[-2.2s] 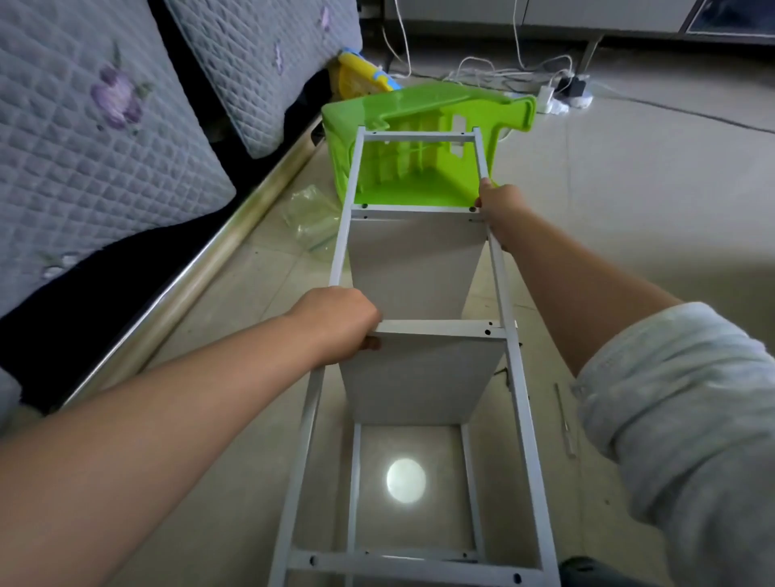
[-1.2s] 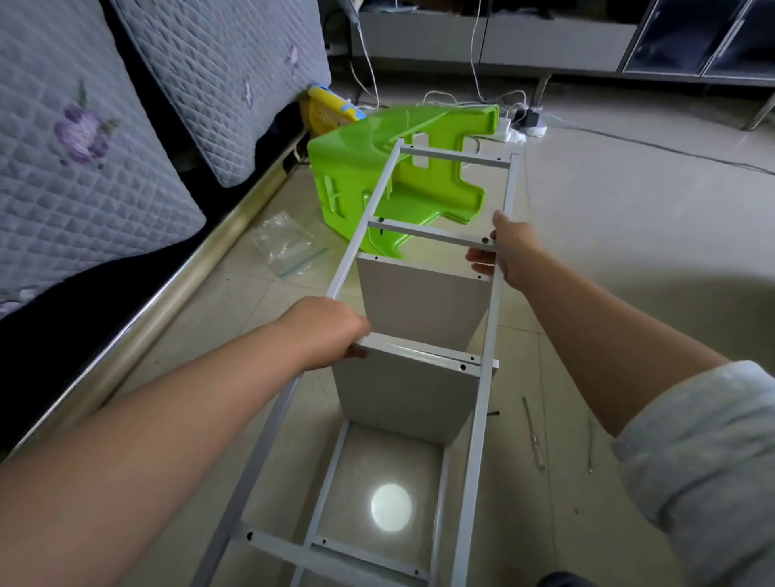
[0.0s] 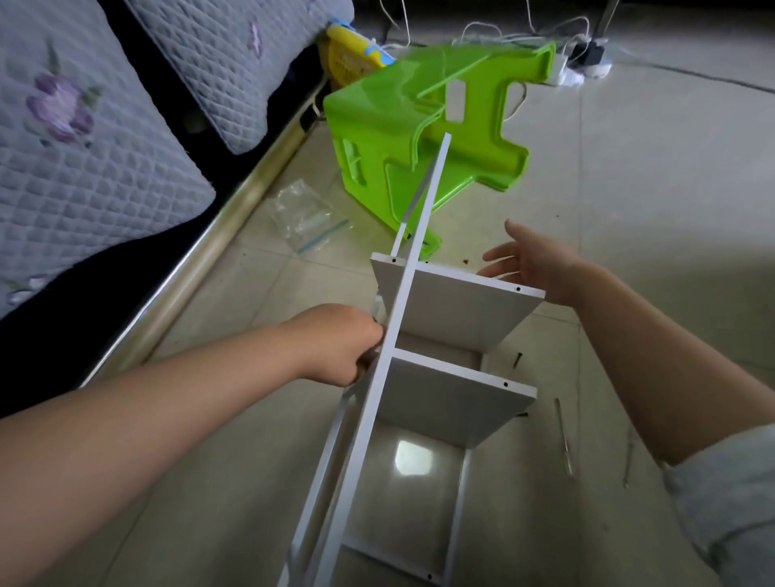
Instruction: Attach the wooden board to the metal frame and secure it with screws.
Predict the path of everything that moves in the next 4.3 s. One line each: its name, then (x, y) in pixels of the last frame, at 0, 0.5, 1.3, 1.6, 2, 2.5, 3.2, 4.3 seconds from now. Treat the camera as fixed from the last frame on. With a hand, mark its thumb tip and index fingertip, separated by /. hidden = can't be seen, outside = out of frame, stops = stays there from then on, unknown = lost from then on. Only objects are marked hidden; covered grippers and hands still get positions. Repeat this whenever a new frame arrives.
white metal ladder frame: (378, 357) (391, 363) (385, 362) (398, 367) (443, 413) (448, 415) (437, 410) (417, 439)
left hand: (365, 350)/(363, 348) (381, 342)/(386, 340) (320, 331)/(322, 337) (315, 305)/(307, 313) (380, 308)/(362, 298) (381, 295)/(366, 319) (385, 227)/(366, 248) (404, 238)/(395, 251)
right hand: (503, 222)/(488, 260) (422, 225)/(419, 236) (454, 224)/(448, 234) (491, 234)/(482, 249) (499, 213)/(513, 241) (504, 225)/(519, 251) (496, 219)/(510, 247) (526, 273)/(530, 300)

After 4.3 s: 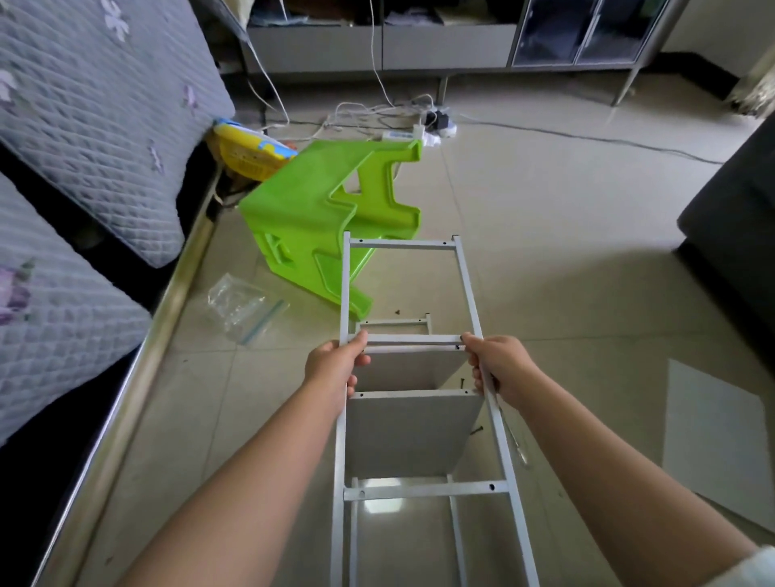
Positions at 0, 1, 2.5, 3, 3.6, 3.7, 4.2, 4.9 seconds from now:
white metal ladder frame: (425, 489) (424, 483) (431, 480) (430, 481) (435, 485) (433, 490) (428, 486) (448, 493)
left hand: (365, 331)/(362, 344) (366, 334)/(362, 343) (369, 332)/(362, 344) (367, 330)/(364, 341) (355, 327)/(361, 349) (359, 327)/(361, 350) (355, 331)/(351, 335) (360, 300)/(347, 302)
right hand: (460, 335)/(470, 357) (461, 333)/(467, 349) (463, 335)/(465, 341) (464, 335)/(469, 318) (466, 330)/(457, 314) (466, 334)/(454, 319) (463, 328)/(454, 313) (467, 311)/(448, 319)

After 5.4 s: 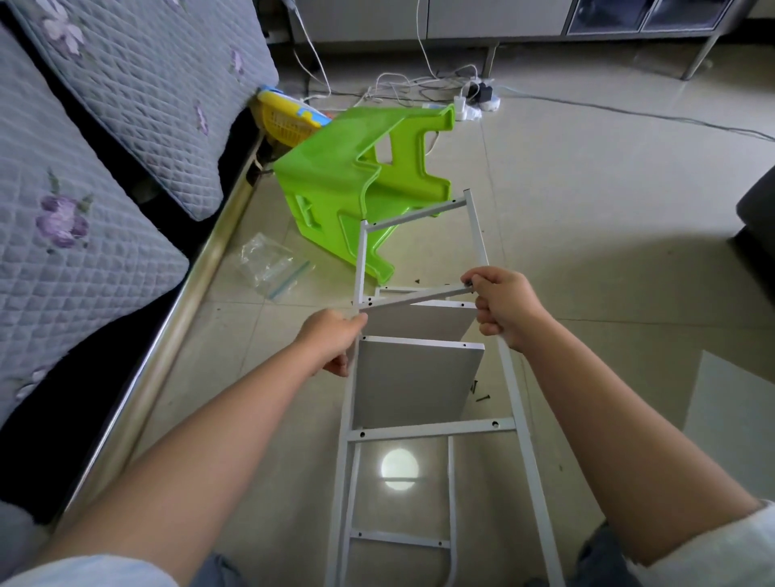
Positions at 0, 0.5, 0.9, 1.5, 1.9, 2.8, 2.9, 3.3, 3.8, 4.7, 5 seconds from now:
white metal ladder frame: (432, 430) (430, 429) (429, 422) (424, 421) (425, 422) (423, 429) (424, 431) (420, 430) (420, 427) (415, 372) (413, 356)
white wooden board: (418, 322) (418, 322) (418, 322) (418, 322) (418, 322) (416, 322) (416, 323) (414, 319) (416, 320) (417, 300) (417, 299)
white metal ladder frame: (401, 539) (401, 539) (401, 539) (401, 539) (401, 539) (401, 539) (401, 539) (401, 539) (401, 539) (452, 456) (454, 447)
left hand: (360, 311)/(352, 340) (350, 323)/(341, 334) (354, 302)/(347, 319) (349, 305)/(346, 319) (352, 308)/(348, 320) (356, 301)/(342, 310) (355, 302)/(340, 311) (347, 307)/(337, 309) (362, 287)/(348, 306) (374, 249)/(355, 252) (377, 244)/(355, 242)
right hand: (478, 280)/(462, 286) (467, 283)/(455, 288) (470, 288)/(464, 287) (463, 292)/(459, 289) (465, 293)/(461, 290) (464, 295)/(494, 278) (463, 292)/(484, 289) (465, 291)/(468, 312) (463, 290)/(466, 307) (459, 259)/(466, 277) (457, 251)/(465, 266)

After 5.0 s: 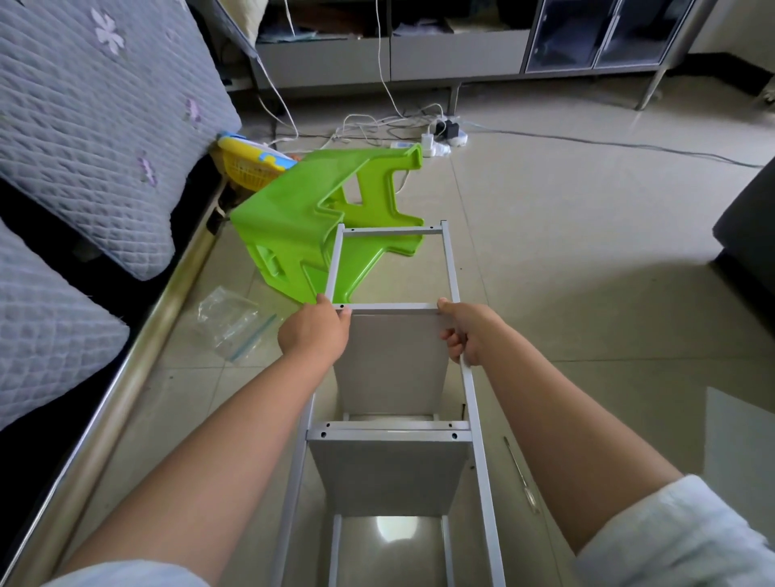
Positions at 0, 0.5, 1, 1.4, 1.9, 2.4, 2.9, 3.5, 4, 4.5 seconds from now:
white metal ladder frame: (447, 551) (352, 560) (352, 560) (352, 560) (352, 560) hidden hidden hidden hidden hidden
clear-handled screwdriver: (522, 476) (522, 476) (523, 474) (523, 471) (470, 272) (467, 280) (460, 275) (447, 272) stops
left hand: (340, 302)/(316, 300) (383, 310)/(369, 288) (381, 305)/(364, 294) (372, 306)/(365, 296) (367, 301)/(373, 297) (366, 304)/(374, 299) (368, 302)/(373, 297) (363, 311)/(372, 303) stops
right hand: (433, 305)/(443, 323) (436, 294)/(439, 324) (525, 504)/(520, 512) (528, 492)/(526, 488) (501, 261)/(497, 262) (476, 254)/(477, 257) (465, 244)/(468, 245) (439, 240)/(451, 247) (452, 252)/(450, 251) (439, 252)/(449, 249)

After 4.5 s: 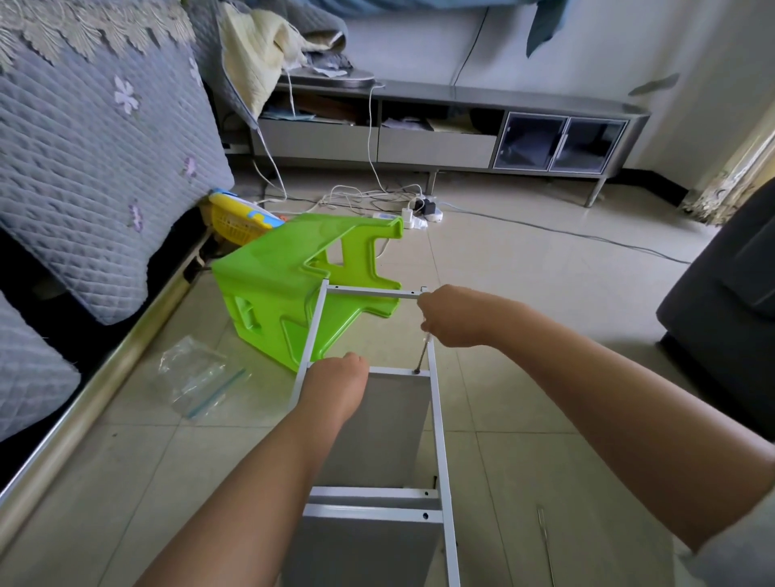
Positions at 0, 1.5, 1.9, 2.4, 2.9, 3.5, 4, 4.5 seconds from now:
white metal ladder frame: (367, 513) (355, 511) (354, 514) (351, 516) (350, 516) (355, 521) stops
left hand: (341, 366)/(353, 360) (304, 346)/(319, 339) (322, 338)/(320, 336) (325, 341)/(325, 344) (303, 323)/(315, 320) (313, 365)/(303, 360) (324, 338)/(328, 325) (322, 334)/(319, 333)
right hand: (422, 317)/(431, 315) (425, 325)/(431, 338) (428, 330)/(435, 348) (430, 332)/(439, 349) (434, 332)/(438, 353) (428, 332)/(423, 351) stops

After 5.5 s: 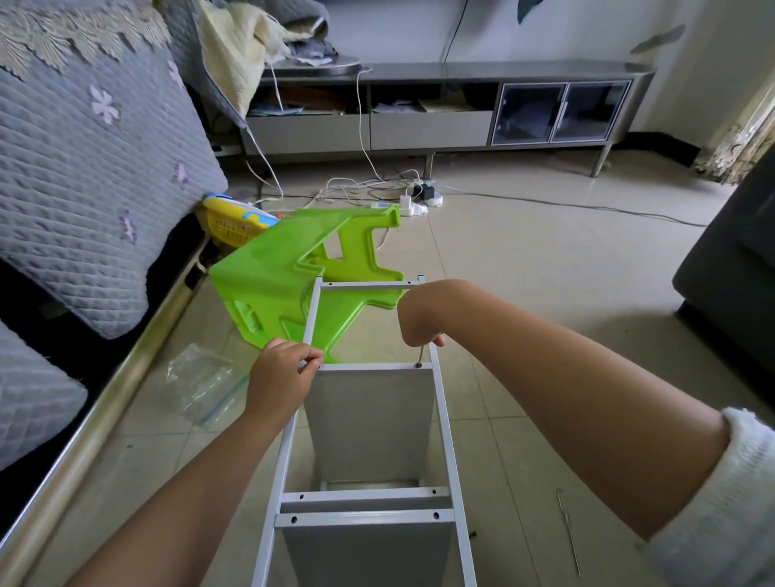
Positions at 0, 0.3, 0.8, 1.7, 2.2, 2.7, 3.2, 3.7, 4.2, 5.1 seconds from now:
white metal ladder frame: (364, 518) (367, 517) (366, 517) (374, 511) (379, 506) (382, 503) (386, 508) stops
clear-handled screwdriver: (423, 346) (426, 344) (427, 344) (428, 343) (432, 337) (367, 306) (339, 337) (332, 335) (320, 332) (315, 335)
left hand: (314, 366)/(318, 362) (316, 375)/(319, 371) (310, 385)/(315, 381) (315, 387)/(319, 337) (315, 403)/(296, 349) (313, 416)/(299, 372) (312, 423)/(301, 374) (308, 428)/(300, 375) (312, 419)/(300, 373) (319, 424)/(303, 373)
right hand: (420, 321)/(426, 341) (430, 324)/(439, 342) (431, 323)/(441, 342) (427, 314)/(434, 320) (453, 313)/(451, 328) (369, 296)/(372, 297) (339, 320)/(333, 324) (335, 319)/(331, 322) (315, 309)/(334, 325) (319, 312)/(331, 337)

